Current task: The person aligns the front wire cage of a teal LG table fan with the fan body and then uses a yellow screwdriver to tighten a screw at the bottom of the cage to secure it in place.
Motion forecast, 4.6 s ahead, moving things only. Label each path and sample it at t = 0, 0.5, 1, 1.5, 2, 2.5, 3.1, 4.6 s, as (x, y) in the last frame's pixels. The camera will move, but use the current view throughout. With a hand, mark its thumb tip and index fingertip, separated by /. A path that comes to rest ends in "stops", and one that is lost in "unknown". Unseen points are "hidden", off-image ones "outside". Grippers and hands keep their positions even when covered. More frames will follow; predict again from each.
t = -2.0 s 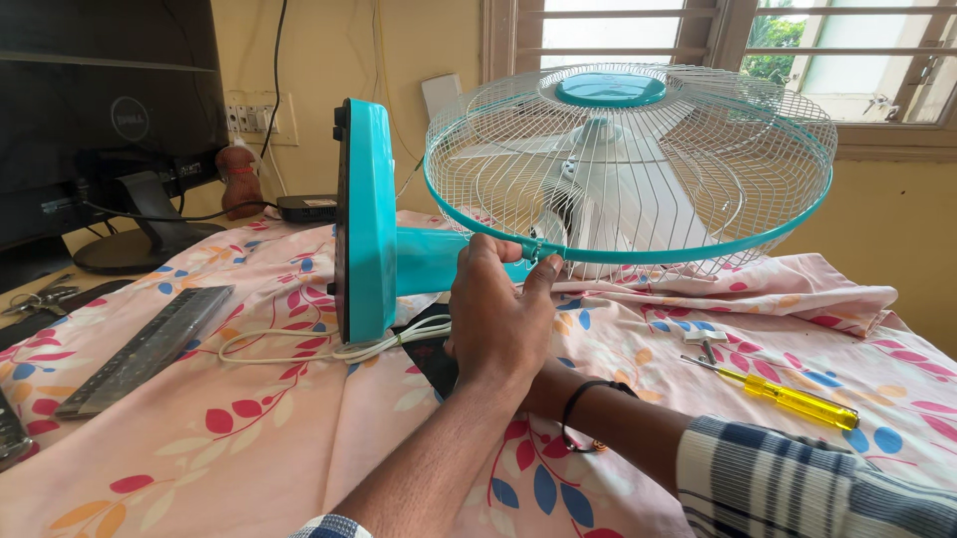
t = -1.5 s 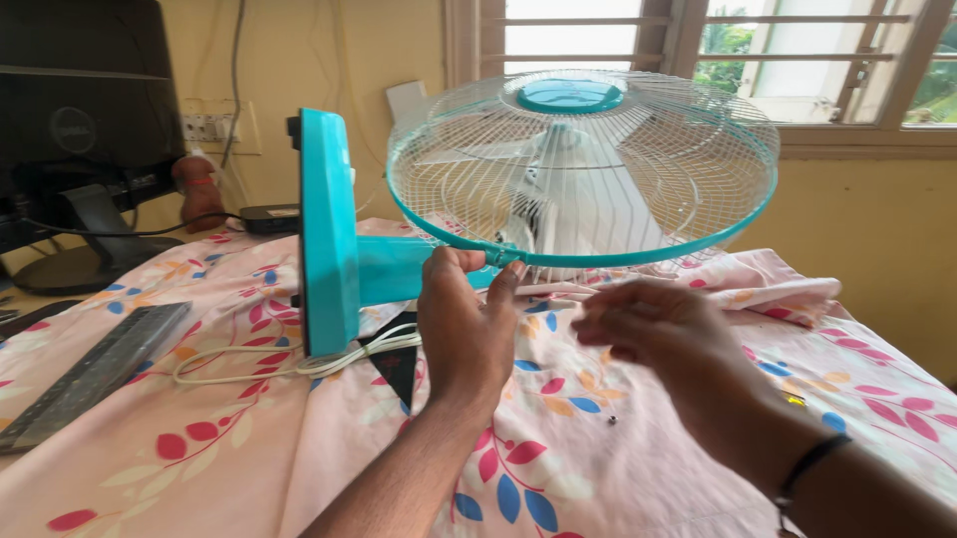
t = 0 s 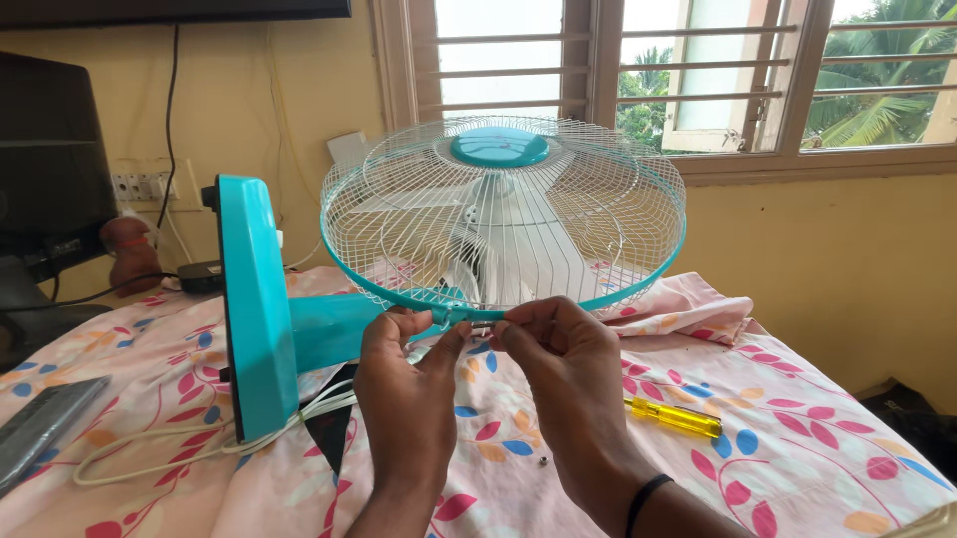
small metal screw: (490, 321) (476, 329) (469, 328) (464, 327) (459, 327) (454, 326) (453, 324) (532, 334)
left hand: (463, 326)/(426, 323) (466, 326)/(432, 324) (468, 326)/(433, 325) (468, 327)/(438, 325) (464, 324)/(437, 318) (430, 316)/(443, 327) (426, 308)/(439, 323) (511, 327)/(520, 343)
right hand: (504, 328)/(506, 326) (490, 333)/(492, 328) (482, 329)/(487, 324) (478, 329)/(483, 336) (470, 336)/(468, 328) (472, 330)/(468, 324) (463, 346)/(461, 331) (525, 340)/(561, 345)

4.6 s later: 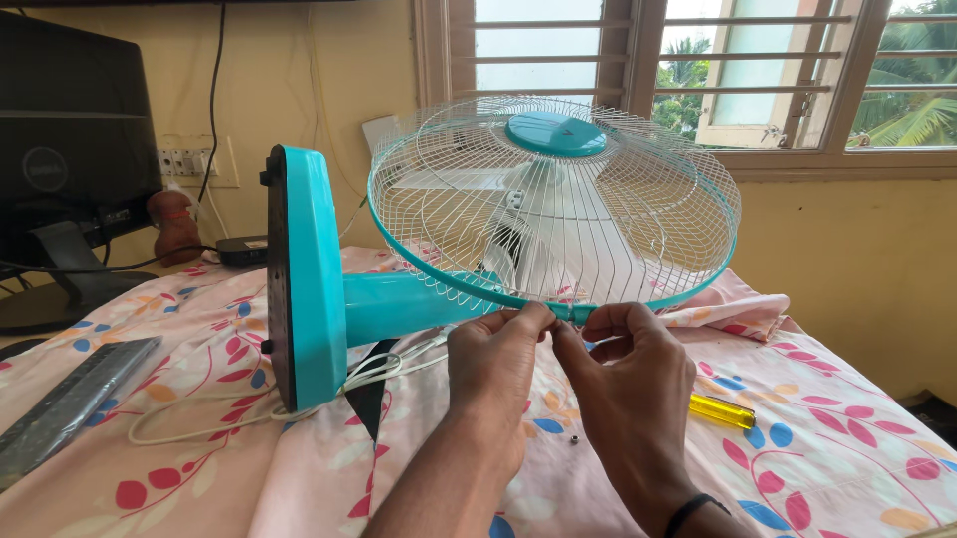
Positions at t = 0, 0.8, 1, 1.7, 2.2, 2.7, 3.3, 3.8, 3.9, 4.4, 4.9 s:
left hand: (543, 311)/(550, 328) (541, 307)/(543, 329) (542, 308)/(540, 322) (544, 309)/(547, 323) (526, 299)/(548, 312) (533, 299)/(552, 316) (516, 337)/(523, 352) (601, 478)/(600, 462) (592, 487)/(588, 490) (501, 440)/(519, 420) (509, 381)/(501, 378)

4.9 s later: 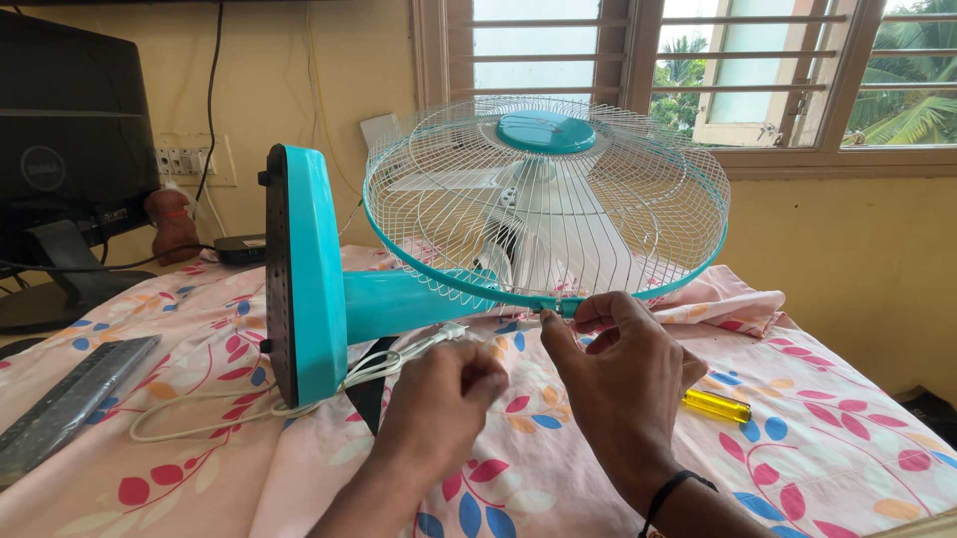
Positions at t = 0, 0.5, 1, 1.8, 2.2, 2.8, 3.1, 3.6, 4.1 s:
left hand: (505, 376)/(497, 374) (527, 314)/(530, 318) (528, 306)/(531, 314) (529, 303)/(544, 319) (527, 304)/(539, 313) stops

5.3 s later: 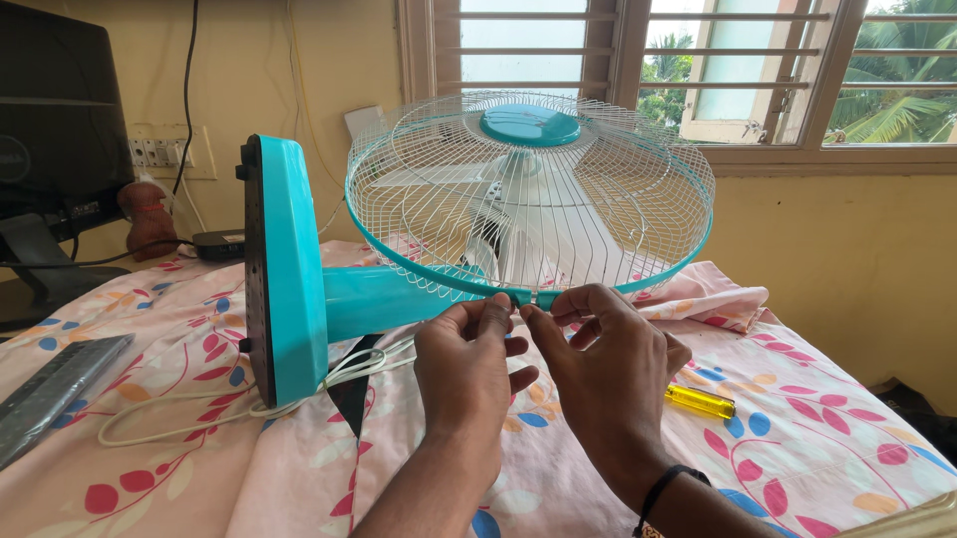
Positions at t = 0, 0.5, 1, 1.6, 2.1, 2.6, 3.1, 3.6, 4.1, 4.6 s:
left hand: (505, 289)/(520, 313) (504, 295)/(515, 308) (517, 298)/(516, 320) (510, 299)/(503, 311) stops

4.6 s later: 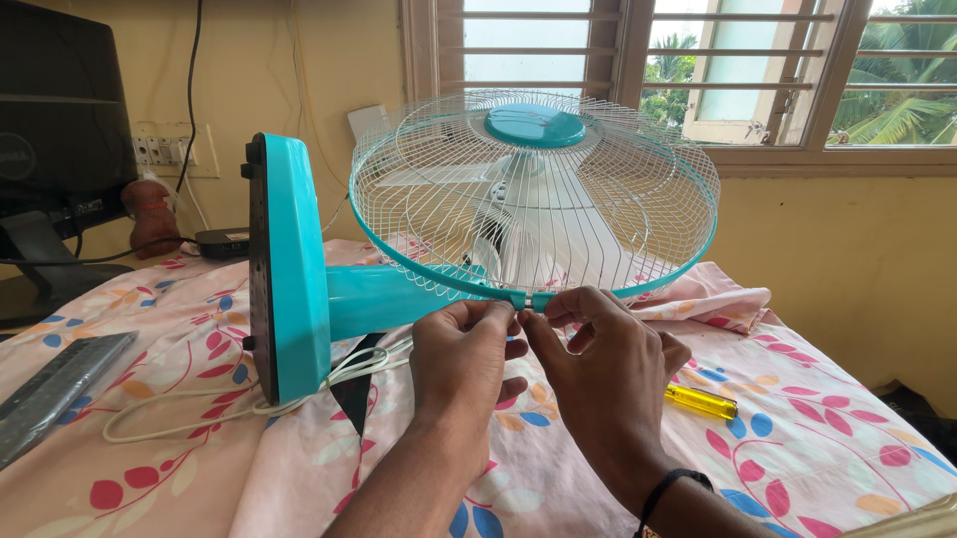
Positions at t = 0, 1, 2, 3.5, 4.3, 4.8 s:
left hand: (507, 300)/(519, 318) (502, 302)/(524, 323) (515, 295)/(522, 317) (534, 305)/(536, 318) (515, 299)/(538, 328) (516, 316)/(531, 329)
right hand: (526, 316)/(550, 316) (533, 315)/(547, 319) (522, 328)/(550, 319) (534, 331)/(567, 332) stops

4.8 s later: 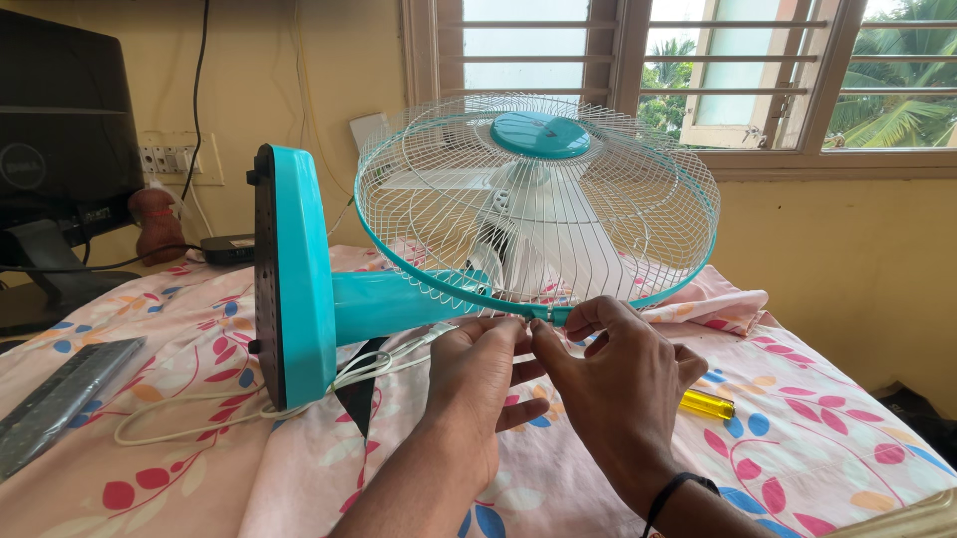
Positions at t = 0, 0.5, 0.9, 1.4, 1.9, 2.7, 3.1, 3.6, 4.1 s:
left hand: (517, 319)/(532, 332) (521, 314)/(538, 329) (521, 314)/(531, 330) (519, 301)/(537, 326) (525, 311)/(543, 327) (523, 299)/(535, 325) (521, 304)/(537, 324) (524, 315)/(544, 321) (515, 307)/(540, 323)

